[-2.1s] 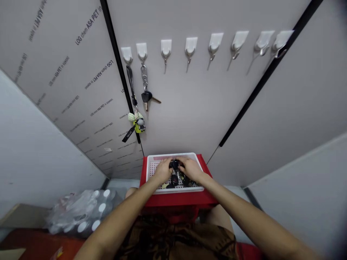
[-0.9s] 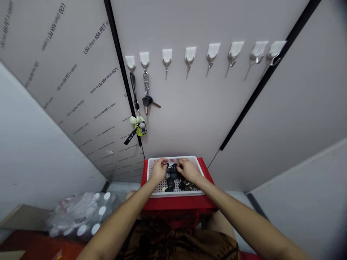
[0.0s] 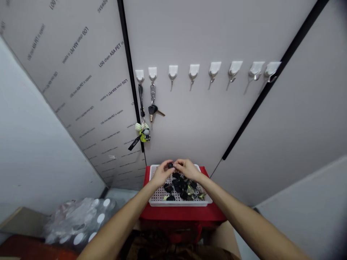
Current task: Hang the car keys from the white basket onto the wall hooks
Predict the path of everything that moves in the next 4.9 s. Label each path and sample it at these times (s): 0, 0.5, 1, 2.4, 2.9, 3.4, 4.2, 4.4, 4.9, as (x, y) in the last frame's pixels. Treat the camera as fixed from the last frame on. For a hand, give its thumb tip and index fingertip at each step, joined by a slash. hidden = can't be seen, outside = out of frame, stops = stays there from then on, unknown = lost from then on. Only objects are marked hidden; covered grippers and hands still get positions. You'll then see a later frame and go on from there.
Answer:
bunch of slim black keys: (171, 166) (173, 140) (174, 95) (171, 97) stops
bunch of large black car keys: hidden hidden hidden hidden (174, 181) (173, 179) (185, 95) (190, 92) (190, 96)
left hand: (172, 169)/(172, 162) (168, 139)/(170, 133) (172, 88)/(174, 91) (167, 187)/(170, 181) (165, 179)/(169, 176) (172, 184)/(174, 177) (187, 96)/(189, 99) (190, 92)/(193, 95) (180, 147)/(181, 144)
right hand: (174, 164)/(173, 169) (172, 130)/(173, 135) (174, 79)/(171, 78) (175, 188)/(171, 179) (175, 186)/(173, 186) (175, 178)/(175, 181) (191, 81)/(189, 86) (195, 76)/(193, 81) (192, 134)/(189, 133)

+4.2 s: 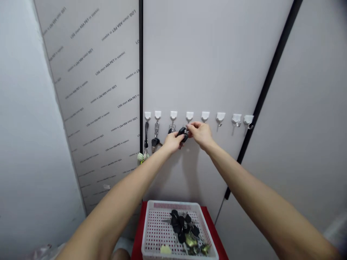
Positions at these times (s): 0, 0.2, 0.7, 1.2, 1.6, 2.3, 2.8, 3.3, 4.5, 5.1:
bunch of black keys on ring: hidden hidden hidden (176, 223) (174, 219) (177, 197) (194, 149) (201, 130) (203, 134) (203, 134)
bunch of black and silver keys: hidden hidden hidden hidden hidden hidden hidden hidden (179, 217) (188, 203)
left hand: (185, 136)/(187, 138) (187, 132)/(190, 135) (179, 181)/(180, 178) (171, 225)/(173, 218) (167, 220)/(171, 219) (184, 204)/(183, 194) (198, 154)/(198, 154) (203, 138)/(203, 137) (175, 212)/(178, 210) (188, 196)/(187, 188)
right hand: (187, 125)/(187, 128) (191, 121)/(189, 124) (191, 169)/(187, 167) (184, 224)/(180, 219) (174, 220)/(175, 220) (180, 191)/(178, 194) (199, 143)/(198, 146) (207, 124)/(204, 124) (183, 218)/(177, 210) (190, 198)/(190, 203)

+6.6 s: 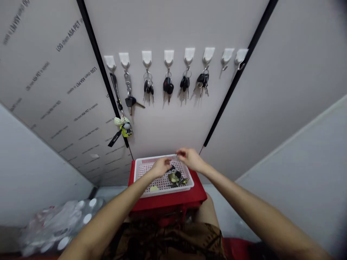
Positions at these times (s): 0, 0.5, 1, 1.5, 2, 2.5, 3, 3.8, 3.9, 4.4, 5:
small black key set: (172, 168) (165, 170) (168, 153) (178, 143) (217, 88) (222, 77) (220, 79) stops
key bunch with brass oval fob: (175, 178) (175, 178) (175, 178) (175, 178) (175, 178) (175, 178) (176, 177) (183, 154) (191, 143) (242, 80) (234, 84)
left hand: (171, 166)/(173, 161) (163, 172)/(165, 170) (168, 156)/(167, 154) (177, 144)/(178, 144) (216, 109)/(219, 94) (211, 109)/(212, 97) (170, 182)/(172, 175) (179, 161)/(181, 155) (187, 155)/(190, 146) (197, 124)/(200, 115) (163, 147)/(162, 134)
right hand: (180, 156)/(175, 155) (171, 171)/(170, 170) (171, 158)/(171, 158) (182, 144)/(180, 145) (223, 84)/(221, 89) (228, 69)/(228, 73) (181, 177)/(177, 172) (187, 147)/(188, 150) (197, 134)/(197, 137) (253, 61)/(253, 63) (188, 143)/(179, 138)

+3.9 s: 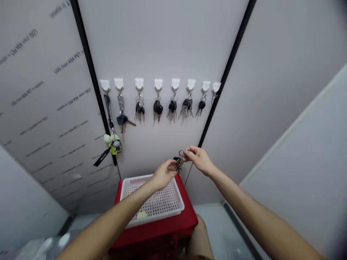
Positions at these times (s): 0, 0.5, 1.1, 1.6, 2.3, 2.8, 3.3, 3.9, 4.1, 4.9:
car keys with silver clip: (122, 117) (122, 117) (122, 117) (122, 117) (122, 117) (121, 111) (126, 111) (151, 116) (138, 98) (141, 207)
bunch of slim black keys: (140, 108) (140, 108) (140, 108) (140, 108) (140, 108) (140, 108) (140, 108) (143, 102) (134, 79) (139, 194)
bunch of black and silver keys: (187, 104) (187, 104) (187, 104) (187, 104) (187, 104) (187, 104) (187, 104) (187, 104) (187, 104) (180, 114)
small black key set: (202, 105) (202, 105) (202, 105) (202, 105) (202, 105) (202, 105) (205, 96) (161, 158) (154, 180) hidden
key bunch with brass oval fob: (179, 162) (217, 108) (211, 111) (211, 111) (210, 110) (210, 110) (210, 109) (169, 176) (159, 205) (161, 203)
left hand: (176, 173)/(179, 164) (184, 143)/(187, 135) (152, 165)/(152, 151) (146, 128)/(127, 96) (107, 122)/(100, 111) (119, 112)/(114, 102) (124, 97)/(124, 103) (147, 104)/(147, 111) (140, 79)/(141, 87) (150, 140)/(149, 133)
right hand: (184, 152)/(185, 155) (224, 93)/(224, 95) (177, 161)/(169, 156) (157, 126)/(172, 93) (204, 114)/(209, 109) unknown

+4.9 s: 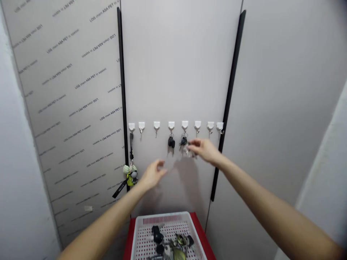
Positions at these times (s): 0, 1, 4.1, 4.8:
lanyard keychain with green charms: (130, 170) (130, 170) (175, 230) (150, 249)
bunch of large black car keys: (171, 142) (172, 127) hidden hidden
bunch of black keys on ring: (184, 141) (183, 128) hidden hidden
key bunch with brass oval fob: (181, 249) (181, 249) (190, 250) (179, 249)
left hand: (165, 173)/(164, 166) (167, 122)/(167, 124) (159, 194)/(160, 195) (147, 222)/(152, 216)
right hand: (186, 150)/(186, 150) (181, 128)/(179, 132) (186, 247)/(184, 249) (178, 240)/(179, 247)

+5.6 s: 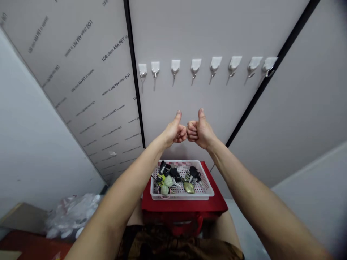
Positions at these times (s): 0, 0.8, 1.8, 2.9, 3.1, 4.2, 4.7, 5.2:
lanyard keychain with green charms: (165, 184) (165, 184) (162, 154) (145, 123) (144, 122) (147, 123) stops
bunch of large black car keys: hidden hidden hidden hidden hidden (177, 166) (177, 162) (177, 152)
left hand: (179, 112)/(182, 134) (170, 138)/(170, 151) (165, 132)/(168, 137) (145, 106)/(147, 104) (148, 125)/(147, 117) (172, 170)/(175, 169) (170, 163)/(171, 165) (163, 153)/(167, 152)
right hand: (202, 109)/(196, 129) (178, 135)/(180, 150) (160, 121)/(163, 128) (147, 104)/(149, 110) (164, 149)/(165, 153) (179, 167)/(176, 169) (183, 162)/(181, 166) (178, 149)/(178, 151)

